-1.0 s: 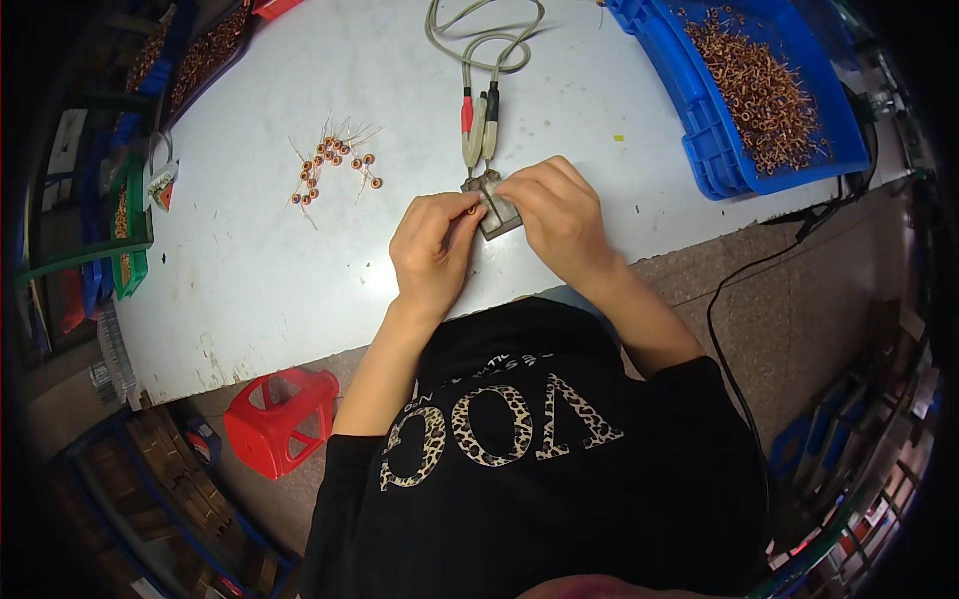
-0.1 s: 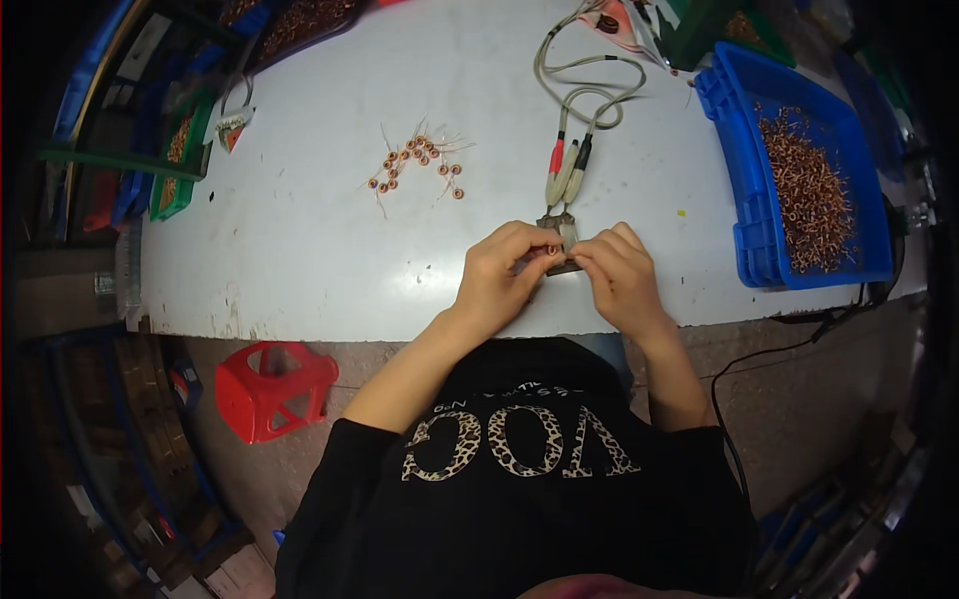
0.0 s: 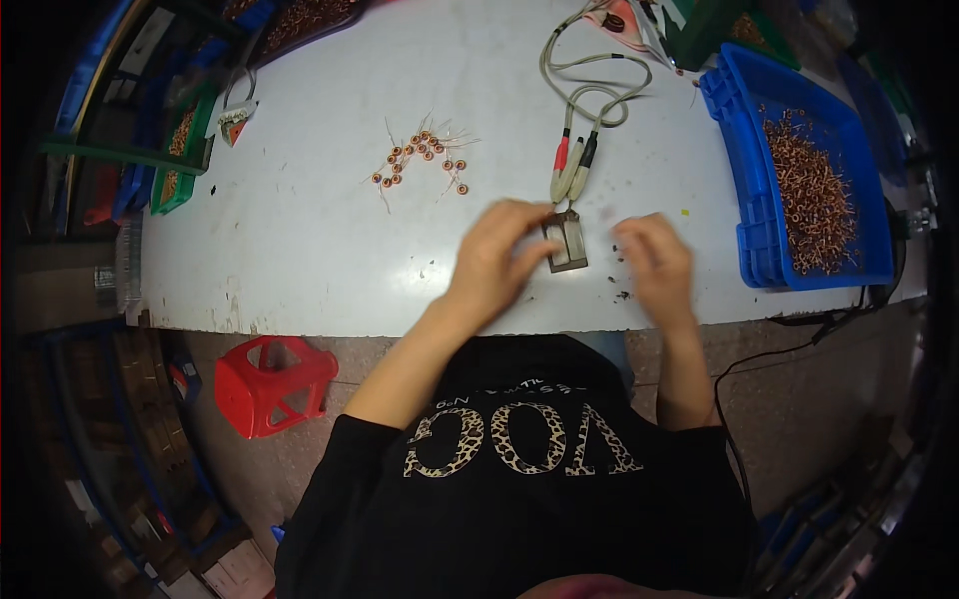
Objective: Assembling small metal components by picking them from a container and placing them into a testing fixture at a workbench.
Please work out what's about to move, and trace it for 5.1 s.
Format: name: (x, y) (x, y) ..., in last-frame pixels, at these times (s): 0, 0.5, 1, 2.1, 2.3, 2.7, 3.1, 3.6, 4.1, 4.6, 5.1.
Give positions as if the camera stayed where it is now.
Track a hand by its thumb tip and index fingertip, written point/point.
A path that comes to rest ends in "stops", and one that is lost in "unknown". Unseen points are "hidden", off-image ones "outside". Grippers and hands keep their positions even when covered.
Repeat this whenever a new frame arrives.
copper wire ring coil: (463, 189) (481, 188) (529, 224) (544, 241) (558, 243) hidden hidden hidden hidden hidden hidden
copper wire ring coil: (460, 165) (460, 165) (460, 165) (460, 165) (460, 165) (461, 170) (534, 203) (555, 224) (550, 236) (552, 238) (546, 222)
left hand: (551, 242)/(551, 221) (479, 196)/(480, 189) (522, 230)/(525, 214) (546, 246)/(551, 235) (558, 257)/(560, 237) (470, 174)/(462, 162) (521, 214)/(517, 194) (546, 231)/(541, 215) (548, 241)/(544, 231) (549, 242)/(546, 232) (547, 233)/(546, 221)
right hand: (625, 238)/(617, 232) (631, 217)/(622, 202) (562, 236)/(557, 231) (582, 241)/(580, 234) (591, 249)/(583, 245) (765, 197)/(756, 175) (550, 247)/(550, 236) (578, 240)/(577, 229) (582, 245)/(578, 240) stops

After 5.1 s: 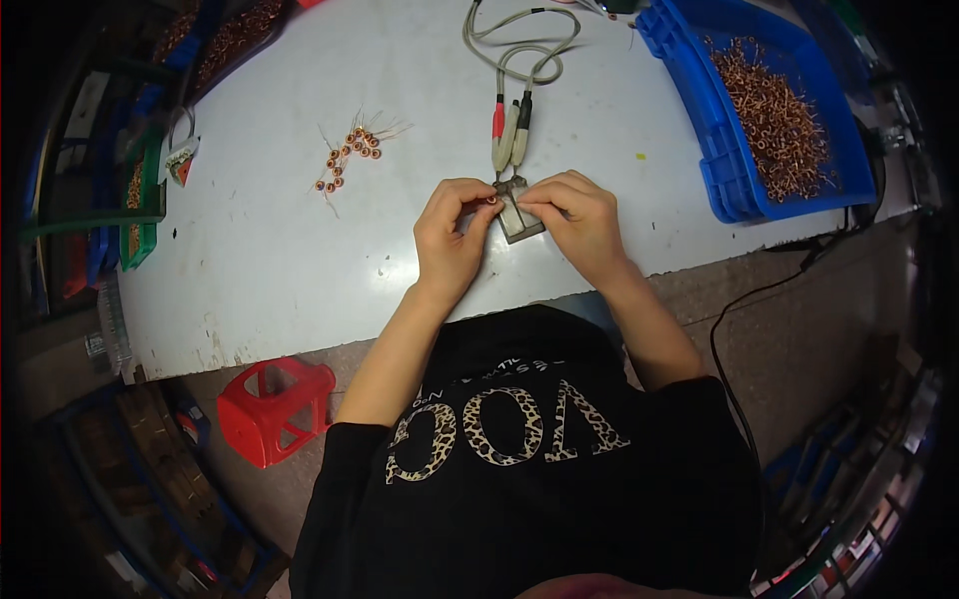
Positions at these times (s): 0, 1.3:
bunch of copper ring coils: (363, 142) (428, 192)
left hand: (500, 210)/(495, 198) (436, 202)/(429, 178)
right hand: (535, 211)/(532, 208) (592, 157)/(582, 146)

